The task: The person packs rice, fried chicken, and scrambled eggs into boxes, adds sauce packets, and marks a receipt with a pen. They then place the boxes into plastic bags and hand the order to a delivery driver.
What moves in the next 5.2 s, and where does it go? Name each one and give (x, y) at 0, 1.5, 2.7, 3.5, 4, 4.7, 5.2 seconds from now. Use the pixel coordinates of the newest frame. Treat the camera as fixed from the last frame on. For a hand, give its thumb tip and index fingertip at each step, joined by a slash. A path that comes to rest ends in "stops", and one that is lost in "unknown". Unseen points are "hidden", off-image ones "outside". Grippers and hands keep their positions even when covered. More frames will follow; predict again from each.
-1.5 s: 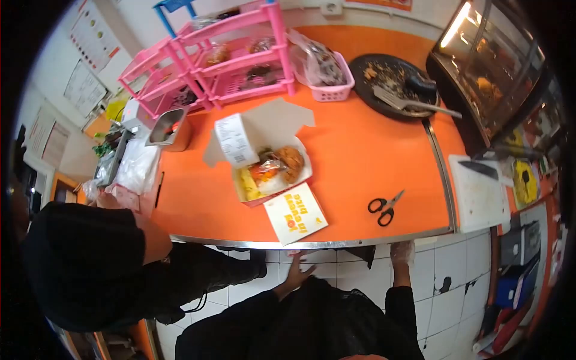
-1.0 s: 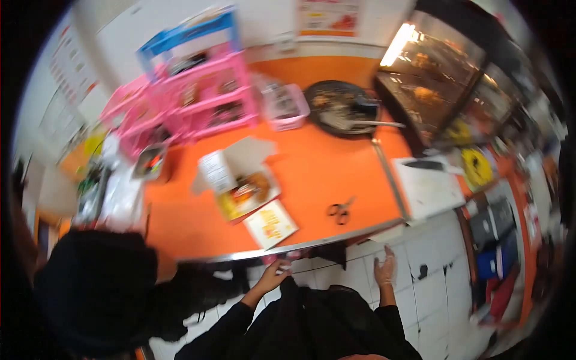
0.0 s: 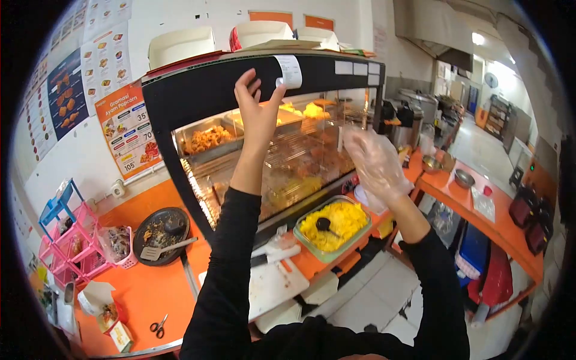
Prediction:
red and white takeaway box: (183, 48) (183, 48) (117, 142) (156, 303) hidden hidden hidden
left hand: (284, 84)/(254, 69) (300, 117)/(283, 102) (185, 218)/(164, 223) (168, 265)/(160, 263) (417, 160)/(412, 158) (427, 146)/(425, 144) (413, 119)/(413, 115)
right hand: (356, 155)/(350, 138) (292, 58)/(291, 54) (356, 57)/(342, 53) (452, 175)/(446, 175) (542, 238)/(547, 222) (513, 190)/(530, 179) (439, 132)/(439, 123)

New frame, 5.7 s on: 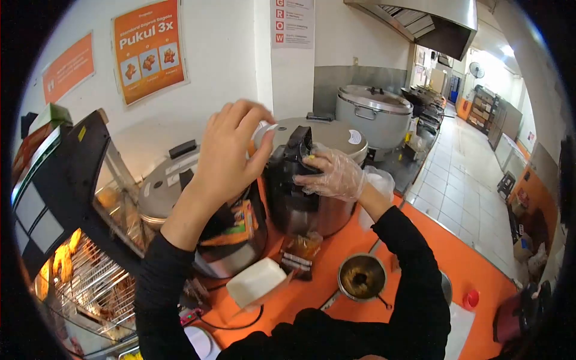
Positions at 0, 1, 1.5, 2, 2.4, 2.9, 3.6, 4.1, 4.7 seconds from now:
rice cooker lid: (315, 142) (319, 109) (321, 89) (303, 119) (311, 175) (311, 175) hidden hidden hidden
wrapped rice ball: hidden hidden (321, 182) (321, 174) outside hidden hidden hidden hidden

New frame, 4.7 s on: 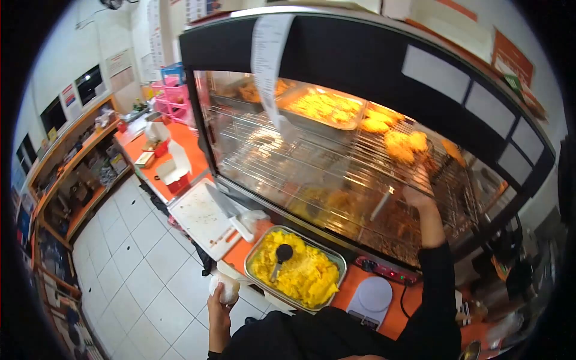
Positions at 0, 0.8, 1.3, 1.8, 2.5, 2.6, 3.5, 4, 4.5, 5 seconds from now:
wrapped rice ball: (224, 288) (141, 277) (131, 229) (172, 170) stops
fried chicken piece: hidden (178, 224) (181, 193) (168, 160) (169, 172) (170, 173) (174, 179) stops
black scissors: hidden (159, 175) (159, 175) (159, 175) (161, 172) (162, 167) (185, 148) stops
black food scoop: (284, 255) (284, 255) (284, 255) (284, 255) (284, 255) (284, 255) (284, 255) (283, 252) (312, 268) (292, 270)
left hand: (218, 282)/(221, 278) (135, 271)/(144, 272) (126, 226)/(133, 228) (174, 170)/(174, 163) (159, 176)/(163, 165) (160, 171)/(162, 161) (168, 156)/(170, 154) (209, 191)/(210, 186) (236, 267)/(251, 255) (233, 268)/(249, 254)
right hand: (398, 175)/(398, 163) (165, 227)/(186, 201) (177, 189)/(184, 186) (165, 154)/(175, 150) (165, 177)/(169, 167) (165, 179)/(170, 169) (175, 210)/(182, 208) (263, 254)/(280, 247) (297, 267)/(319, 270) (286, 269)/(297, 276)

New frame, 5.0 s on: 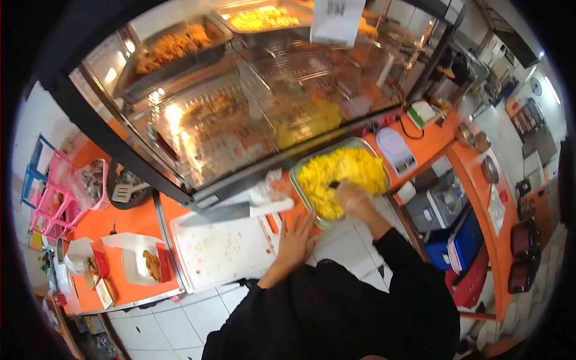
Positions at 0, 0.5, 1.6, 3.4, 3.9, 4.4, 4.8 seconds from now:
sliding glass warmer door: (369, 70) (369, 70) (369, 70) (369, 70) (369, 70) (369, 68) (392, 64)
black food scoop: (336, 186) (341, 169) (308, 192) (344, 173) stops
scrambled egg portion: hidden hidden (305, 194) (134, 265) stops
left hand: (314, 239)/(313, 213) (311, 236)/(317, 213) (205, 272)/(204, 266) (357, 213)/(347, 181) (352, 153)/(349, 138) (335, 171)/(328, 151) (290, 211)/(277, 204)
right hand: (337, 189)/(345, 185) (345, 172)/(354, 163) (301, 194)/(303, 199) (374, 153)/(381, 144) (348, 168)/(351, 149) (385, 80)/(388, 77) (401, 74)/(404, 74)

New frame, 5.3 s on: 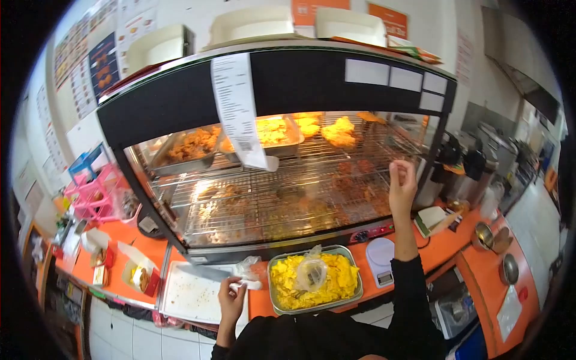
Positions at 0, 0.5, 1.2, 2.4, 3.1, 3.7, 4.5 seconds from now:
long paper receipt: (238, 110) (243, 109) outside (86, 310) (79, 265) (75, 241) (77, 231)
sliding glass warmer door: (383, 166) (364, 173) hidden hidden hidden hidden hidden
left hand: (245, 284)/(239, 278) (243, 275)/(237, 267) (130, 349)/(132, 344) (72, 293)/(75, 289) (64, 245)/(75, 244) (63, 226)/(69, 225) (67, 218)/(68, 217)
right hand: (392, 162)/(396, 160) (234, 96)/(243, 63) outside (80, 303)/(72, 302) (70, 258)/(69, 255) (71, 250)/(74, 247) (78, 219)/(81, 217)

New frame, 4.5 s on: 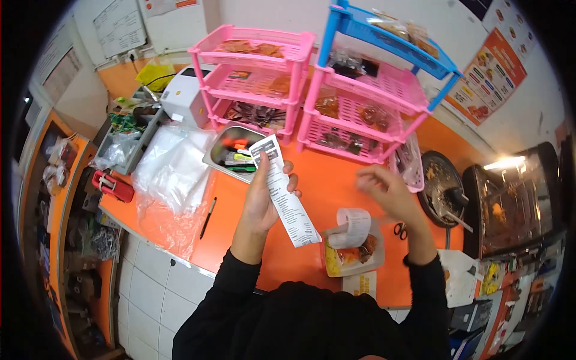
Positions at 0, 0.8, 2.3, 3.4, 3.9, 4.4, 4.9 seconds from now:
long paper receipt: (284, 191) (238, 104) (238, 110) (259, 154) (249, 144) (230, 82) (246, 80)
green sauce packet: hidden hidden (447, 240) (455, 280) (454, 274) (452, 263) (444, 270)
orange sauce packet: hidden hidden (256, 79) (296, 135) (283, 143) (272, 108) (267, 91)
left hand: (258, 151)/(279, 154) (272, 91)/(272, 81) (258, 73)/(257, 72) (295, 149)/(287, 127) (282, 158)/(279, 136) (231, 83)/(238, 70) (249, 84)/(252, 68)
right hand: (360, 184)/(358, 174) (369, 169)/(363, 152) (451, 259)/(455, 247) (463, 276)/(467, 280) (461, 267)/(464, 268) (458, 266)/(460, 262) (450, 272)/(453, 268)

